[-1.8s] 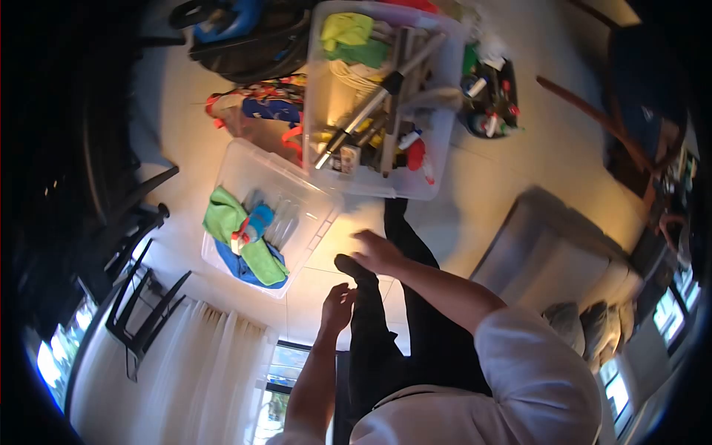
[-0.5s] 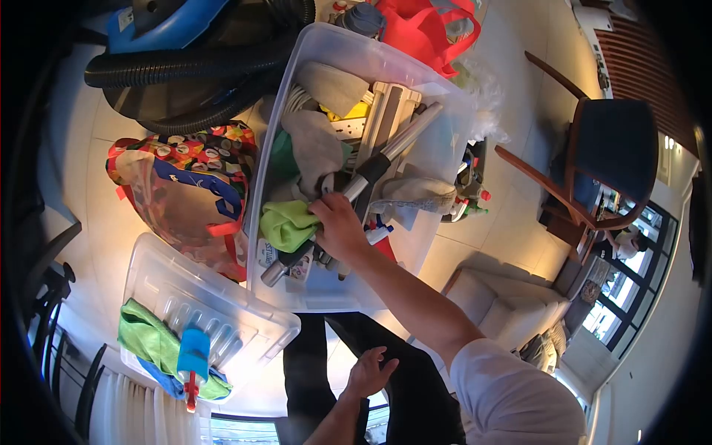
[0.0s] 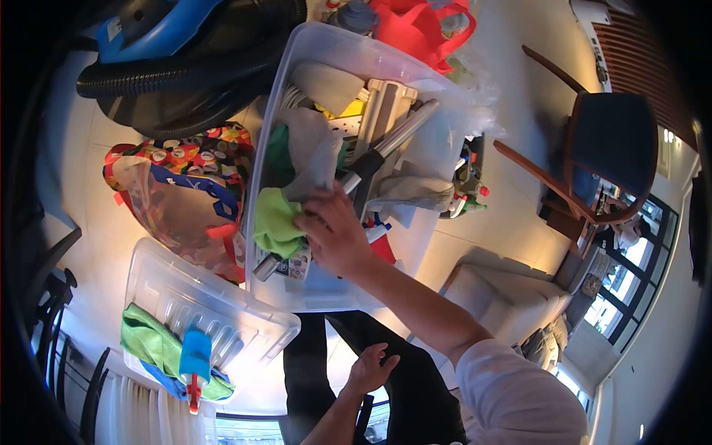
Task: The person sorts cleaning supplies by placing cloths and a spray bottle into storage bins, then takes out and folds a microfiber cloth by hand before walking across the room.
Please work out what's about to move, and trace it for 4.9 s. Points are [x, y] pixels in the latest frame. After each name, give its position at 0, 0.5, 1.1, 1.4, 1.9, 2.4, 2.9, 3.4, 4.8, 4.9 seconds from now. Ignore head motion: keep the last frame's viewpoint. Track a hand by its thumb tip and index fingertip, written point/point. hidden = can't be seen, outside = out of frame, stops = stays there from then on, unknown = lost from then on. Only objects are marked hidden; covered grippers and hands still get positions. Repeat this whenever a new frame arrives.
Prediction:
lime green microfiber cloth: [277, 222] [281, 208] [281, 208] [281, 208] [281, 208] hidden hidden hidden hidden hidden
green microfiber cloth: [278, 154] [278, 154] [376, 135] [401, 182] [364, 406] hidden hidden hidden outside outside
gray cloth: [313, 154] [297, 122] [295, 172] [295, 172] [295, 172] hidden hidden hidden hidden hidden
left hand: [397, 359]/[383, 345] [396, 358]/[380, 344] [401, 356]/[388, 342] [400, 357]/[385, 344] [307, 366]/[320, 346] unknown
right hand: [308, 232]/[299, 218] [287, 148]/[287, 133] [417, 189]/[426, 178] [482, 244]/[483, 227] outside unknown

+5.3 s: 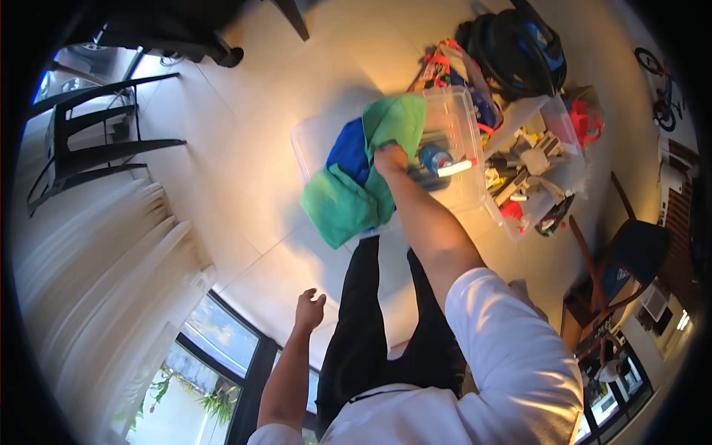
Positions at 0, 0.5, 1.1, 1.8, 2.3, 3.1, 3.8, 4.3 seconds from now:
green microfiber cloth: [394, 136] [392, 135] [393, 146] [606, 421] hidden hidden outside [371, 311]
left hand: [324, 295]/[313, 289] [321, 303]/[316, 295] [341, 290]/[335, 282] unknown
right hand: [377, 150]/[386, 155] [385, 155]/[386, 164] [410, 167]/[408, 174] unknown

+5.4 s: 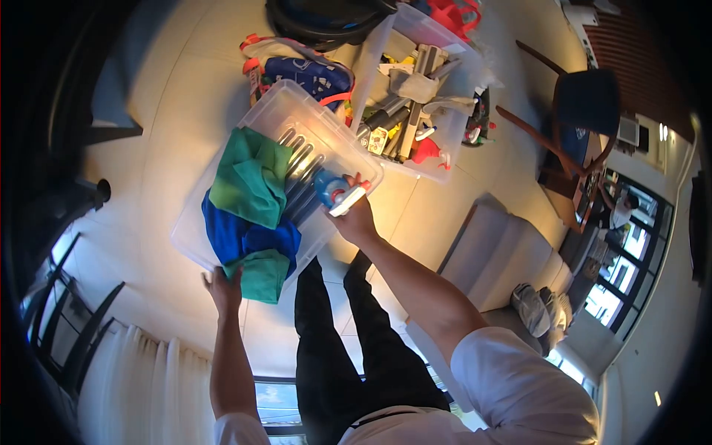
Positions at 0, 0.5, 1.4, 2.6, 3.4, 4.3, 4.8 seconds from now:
lime green microfiber cloth: hidden hidden hidden [489, 162] [624, 274] [654, 228] [650, 123]
green microfiber cloth: [263, 275] [308, 255] [308, 230] stops
blue spray bottle: [335, 191] [331, 176] [321, 173] stops
left hand: [241, 270]/[224, 265] [297, 262]/[280, 254] [415, 146]/[404, 143] [521, 199]/[520, 184] [445, 231]/[419, 214] [537, 209]/[526, 209] [566, 114]/[558, 115]
right hand: [324, 209]/[345, 176] [333, 196]/[344, 161] [422, 219]/[420, 210] [486, 190]/[465, 195] [634, 294]/[633, 276] [660, 228]/[660, 215] [656, 128]/[651, 119]

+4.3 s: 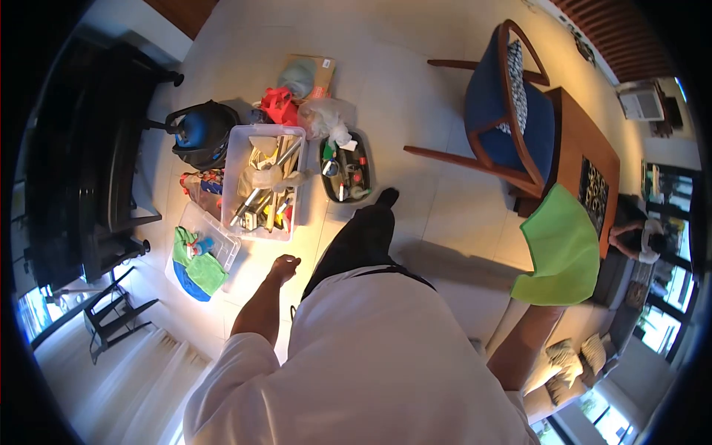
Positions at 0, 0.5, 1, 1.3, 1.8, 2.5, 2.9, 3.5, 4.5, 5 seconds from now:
lime green microfiber cloth: [558, 250] [515, 44] outside outside outside [614, 20] [647, 79] [659, 113] [672, 147] [674, 146]
left hand: [301, 259]/[297, 260] [334, 149]/[331, 155] outside outside outside [626, 35]/[625, 35] [646, 74]/[647, 77] [658, 106]/[657, 106] [672, 146]/[671, 147] [672, 143]/[673, 144]
right hand: [586, 246]/[575, 214] [535, 40]/[525, 35] outside outside outside [619, 32]/[620, 34] [646, 82]/[649, 85] [662, 123]/[661, 124] [672, 148]/[672, 148] [676, 149]/[676, 150]

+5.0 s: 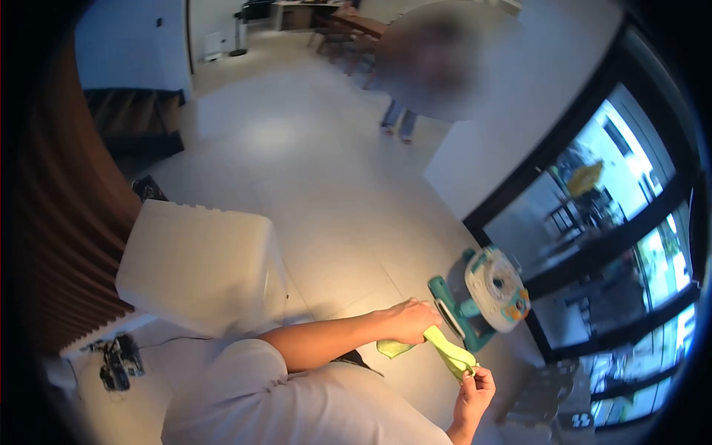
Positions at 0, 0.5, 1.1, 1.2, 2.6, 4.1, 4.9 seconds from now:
lime green microfiber cloth: [443, 348] [325, 137] [271, 86] [249, 79] [101, 153] [163, 137] hidden
left hand: [420, 334]/[427, 330] [319, 137]/[318, 134] [259, 95]/[257, 94] [241, 86]/[237, 85] [91, 164]/[90, 171] [210, 172]/[217, 183] [186, 152]/[184, 166]
right hand: [462, 370]/[468, 368] [347, 131]/[348, 129] [285, 77]/[284, 77] [265, 70]/[263, 73] [100, 150]/[100, 151] [153, 129]/[157, 132] [191, 118]/[193, 121]

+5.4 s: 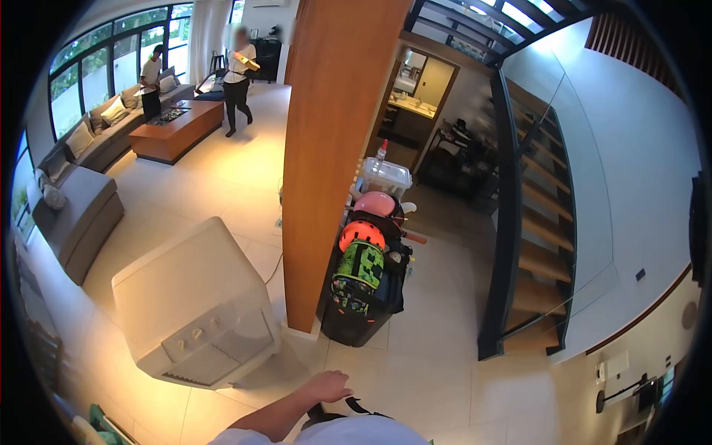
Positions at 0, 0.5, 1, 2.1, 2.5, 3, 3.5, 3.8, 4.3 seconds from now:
lime green microfiber cloth: hidden outside outside [120, 419] [87, 352] [78, 260] [112, 199] [142, 166] [189, 116]
left hand: [351, 391]/[342, 382] outside/[425, 443] outside [121, 428]/[117, 424] [83, 358]/[82, 353] [73, 263]/[74, 258] [108, 201]/[110, 199] [138, 166]/[140, 166] [185, 117]/[185, 117]
right hand: [440, 427]/[440, 428] outside outside [233, 403]/[245, 410] [206, 404]/[215, 410] [199, 361]/[198, 364] [160, 161]/[166, 161] [186, 206]/[191, 210] [228, 184]/[227, 187]

